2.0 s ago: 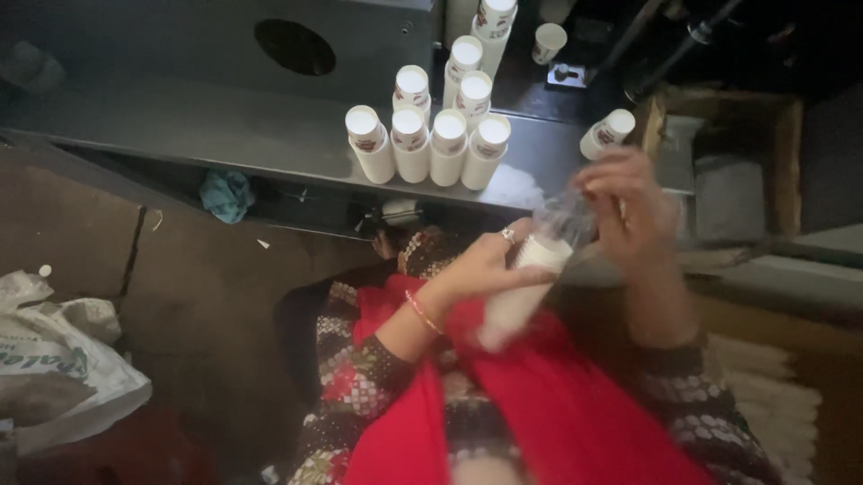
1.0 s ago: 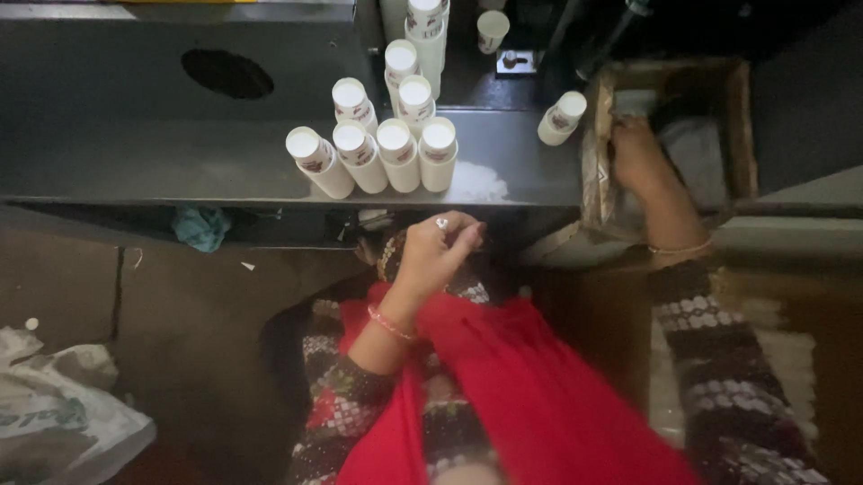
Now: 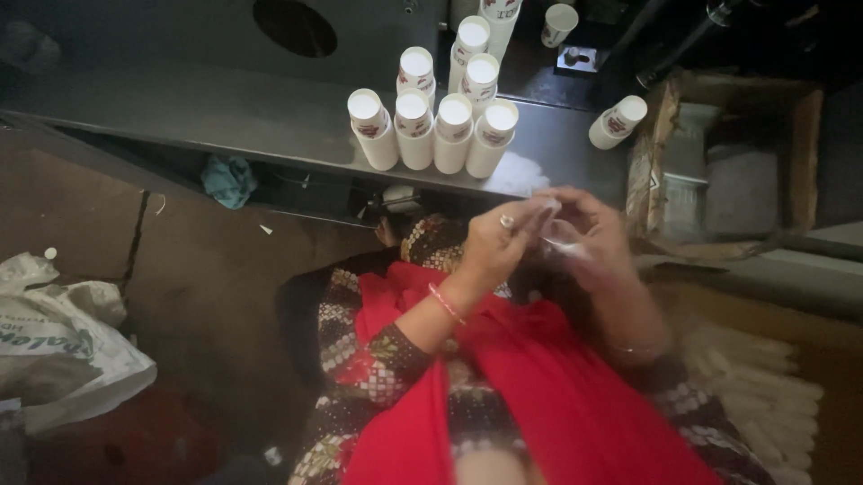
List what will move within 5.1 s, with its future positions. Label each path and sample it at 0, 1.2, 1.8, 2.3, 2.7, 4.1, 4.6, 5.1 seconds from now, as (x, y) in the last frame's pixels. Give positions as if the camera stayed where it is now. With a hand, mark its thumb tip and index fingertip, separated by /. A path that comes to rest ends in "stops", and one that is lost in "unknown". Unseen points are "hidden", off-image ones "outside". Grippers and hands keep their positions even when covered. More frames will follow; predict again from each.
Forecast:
stack of white paper cups: (491, 140) (491, 140) (516, 238) (535, 284) hidden hidden hidden hidden
clear plastic sleeve: (556, 236) (626, 152) (519, 249) (538, 276) hidden hidden hidden hidden
stack of white paper cups: hidden hidden hidden hidden hidden hidden (536, 157) (570, 100)
left hand: (532, 220)/(545, 199) (488, 160)/(493, 152) (477, 195)/(480, 188) (547, 259)/(541, 232) (567, 180)/(567, 180) (553, 123)/(548, 123) (468, 54)/(508, 51) (520, 178)/(499, 149)
right hand: (550, 213)/(550, 199) (545, 134)/(546, 120) (505, 174)/(502, 169) (583, 186)/(586, 183) (741, 254)/(753, 258) unknown

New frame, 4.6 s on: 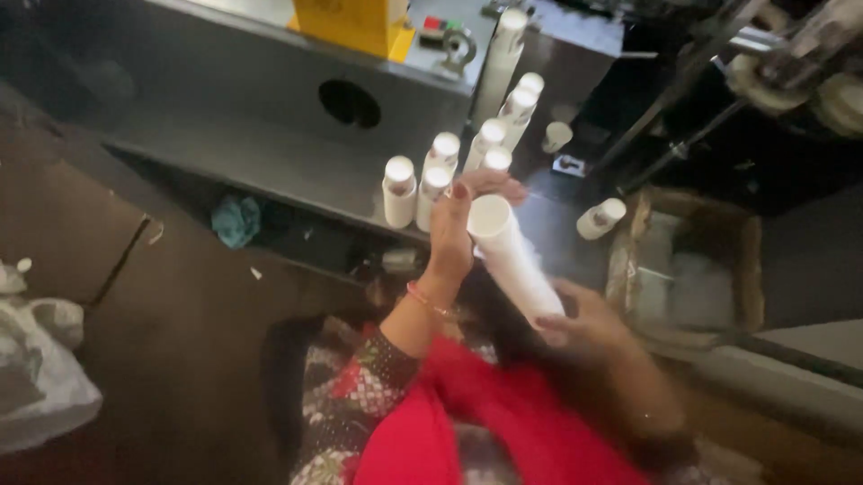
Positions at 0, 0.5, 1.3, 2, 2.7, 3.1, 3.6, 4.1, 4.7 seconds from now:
stack of white paper cups: (518, 267) (547, 226) (512, 211) (574, 199) (542, 233) (517, 238) (518, 240) (517, 233) (484, 228)
stack of white paper cups: hidden hidden hidden (500, 231) (489, 227) (489, 227) (489, 227) (510, 198) (495, 185)
left hand: (472, 186)/(502, 187) (503, 281)/(487, 253) (475, 246)/(471, 256) (488, 247)/(483, 262) (495, 263)/(492, 276) (495, 254)/(489, 269) (503, 259)/(496, 273) (484, 250)/(486, 250) (477, 247)/(471, 255)
right hand: (545, 315)/(543, 285) (564, 223)/(572, 203) (491, 234)/(501, 195) (530, 225)/(545, 193) (532, 252)/(550, 223) (520, 261)/(526, 230) (516, 247)/(526, 221) (524, 239)/(537, 209) (488, 238)/(495, 203)

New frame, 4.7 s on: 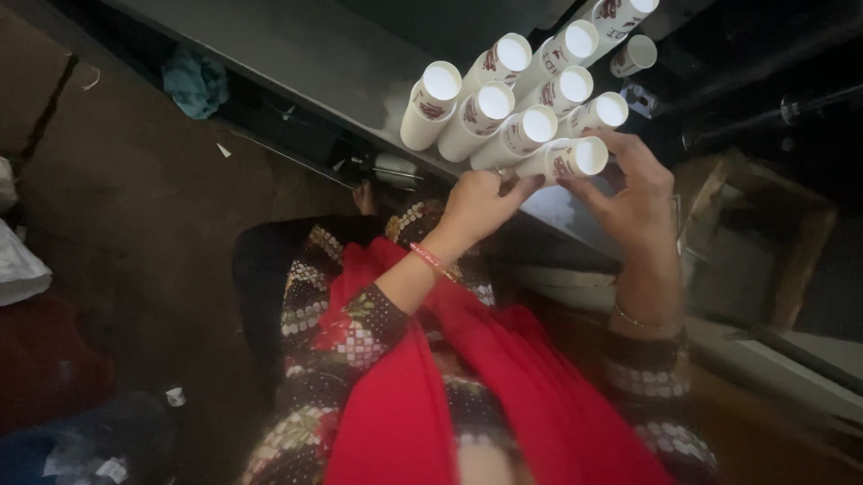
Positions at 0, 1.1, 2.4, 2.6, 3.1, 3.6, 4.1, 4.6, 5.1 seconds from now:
stack of white paper cups: (556, 162) (544, 152) (547, 143) stops
stack of white paper cups: hidden hidden (593, 170) (596, 171) (575, 170) (595, 169) stops
short stack of white paper cups: hidden hidden hidden hidden (705, 110) (643, 129) stops
clear plastic sleeve: hidden hidden hidden hidden hidden hidden (727, 187) (595, 262) (581, 238)
left hand: (537, 181)/(521, 186) (547, 176)/(530, 204) (560, 191)/(541, 206) (567, 198)/(547, 212) (565, 198)/(546, 218) (518, 200)/(503, 221) (523, 204)/(506, 226) (573, 227)/(576, 218) (546, 220)/(557, 211)
right hand: (561, 176)/(586, 133) (659, 3)/outside (586, 192)/(615, 149) (584, 194)/(615, 153) (659, 126)/(707, 103) (723, 181)/(725, 173) (732, 199)/(730, 194) (647, 268)/(631, 267) (581, 238)/(571, 225)

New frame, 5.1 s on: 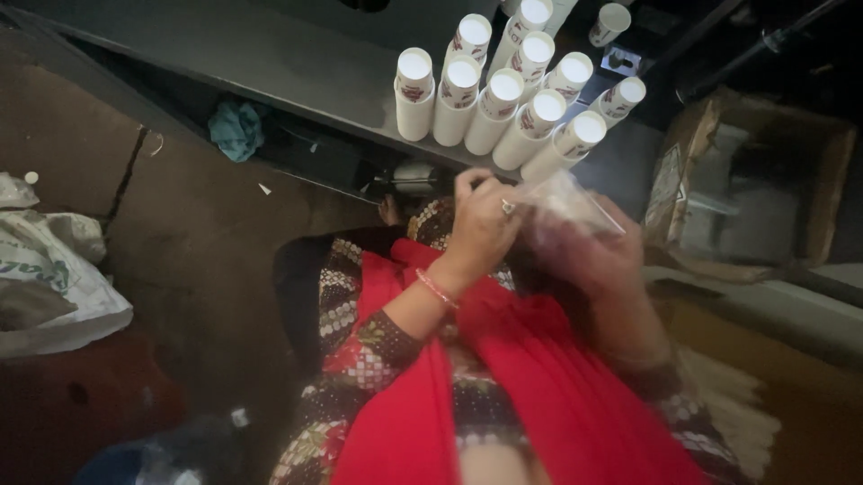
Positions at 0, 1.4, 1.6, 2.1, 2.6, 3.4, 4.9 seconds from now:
stack of white paper cups: (564, 147) (546, 239) (543, 280) (533, 283) hidden hidden hidden
clear plastic sleeve: (566, 216) (541, 253) (543, 275) (532, 283) hidden hidden hidden
clear plastic sleeve: hidden hidden hidden hidden hidden (671, 164) (562, 284)
left hand: (529, 204)/(539, 194) (523, 192)/(526, 186) (548, 176)/(557, 165) (579, 258)/(570, 239) (557, 224)/(558, 223) (544, 192)/(545, 200) (549, 224)/(534, 226)
right hand: (566, 215)/(554, 204) (569, 173)/(571, 167) (554, 221)/(555, 210) (569, 284)/(565, 259) (740, 248)/(744, 254) (694, 163)/(693, 160) (546, 204)/(550, 205)

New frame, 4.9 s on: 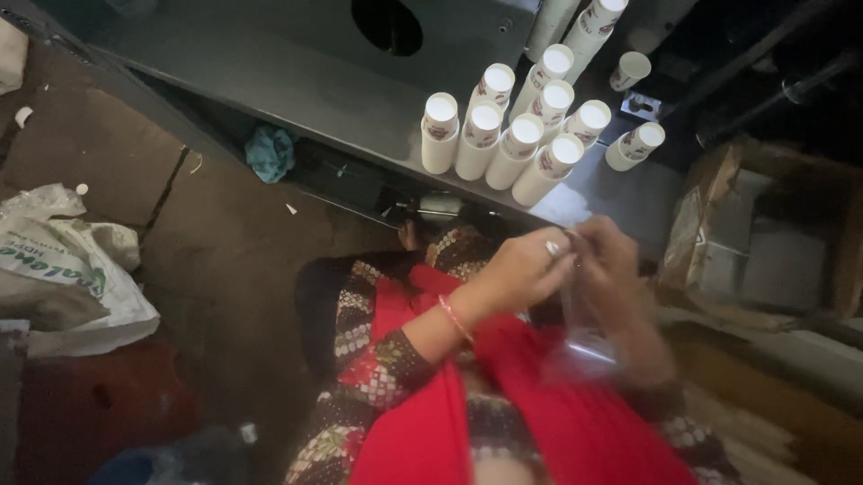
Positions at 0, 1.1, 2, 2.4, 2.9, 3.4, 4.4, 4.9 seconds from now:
stack of white paper cups: (546, 171) (532, 282) (839, 410) hidden hidden hidden hidden hidden
stack of white paper cups: (583, 127) (583, 127) (583, 127) (583, 127) (583, 127) (583, 127) (583, 127) (572, 154)
clear plastic sleeve: (583, 317) (529, 290) (837, 410) hidden hidden hidden hidden hidden
clear plastic sleeve: hidden hidden hidden hidden hidden (780, 203) (548, 263) (562, 284)
left hand: (571, 257)/(555, 258) (531, 201)/(535, 195) (678, 351)/(717, 356) (678, 329)/(713, 325) (661, 287)/(690, 272) (633, 273)/(651, 249) (495, 222)/(504, 228) (541, 255)/(529, 259)
right hand: (568, 237)/(571, 239) (559, 220)/(559, 214) outside/(852, 365) (771, 219)/(758, 214) (736, 201)/(728, 189) (840, 204)/(847, 203) (615, 268)/(616, 263) (586, 157)/(609, 137)

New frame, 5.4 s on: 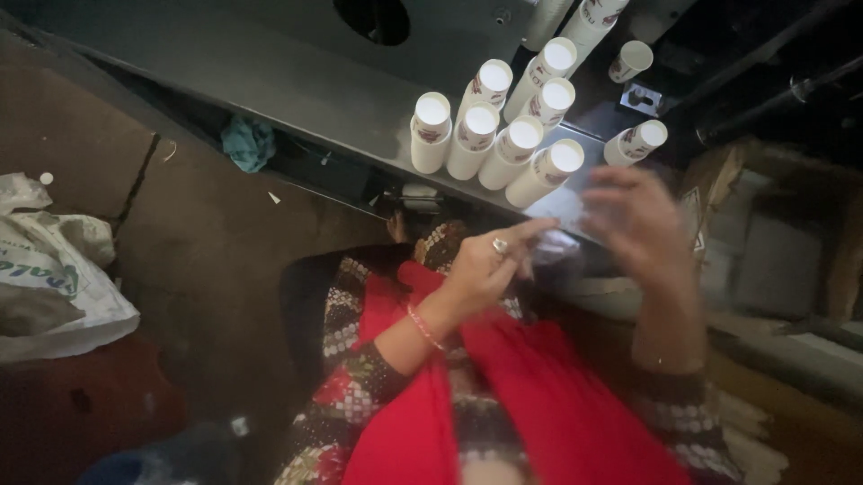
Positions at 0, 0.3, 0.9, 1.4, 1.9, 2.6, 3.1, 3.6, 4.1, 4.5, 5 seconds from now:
stack of white paper cups: (543, 174) (543, 174) (543, 174) (539, 181) (540, 292) (605, 299) hidden hidden hidden hidden hidden
stack of white paper cups: (549, 105) (549, 105) (549, 105) (549, 105) (549, 105) (549, 105) (549, 105) (549, 105) (536, 99) (542, 175) (540, 171)
clear plastic sleeve: (553, 253) (553, 266) (550, 258) (626, 179) (538, 296) (605, 299) hidden hidden hidden hidden hidden
clear plastic sleeve: hidden hidden hidden hidden hidden hidden (607, 297) (548, 282) (527, 249) (542, 261) (554, 275)
left hand: (519, 258)/(555, 230) (531, 237)/(550, 215) (555, 282)/(540, 281) (510, 183)/(513, 180) (537, 200)/(543, 194) (579, 266)/(580, 256) (589, 229)/(582, 239) (543, 242)/(542, 240) (520, 239)/(511, 252) (530, 254)/(531, 248) (529, 243)/(545, 224)
right hand: (584, 212)/(590, 189) (577, 261)/(573, 256) (548, 238)/(551, 236) (557, 164)/(558, 151) (556, 219)/(555, 214) (644, 315)/(640, 294) (634, 296)/(641, 268) (569, 278)/(556, 287) (530, 112)/(554, 94) (558, 180)/(580, 164) (565, 260)/(559, 256)

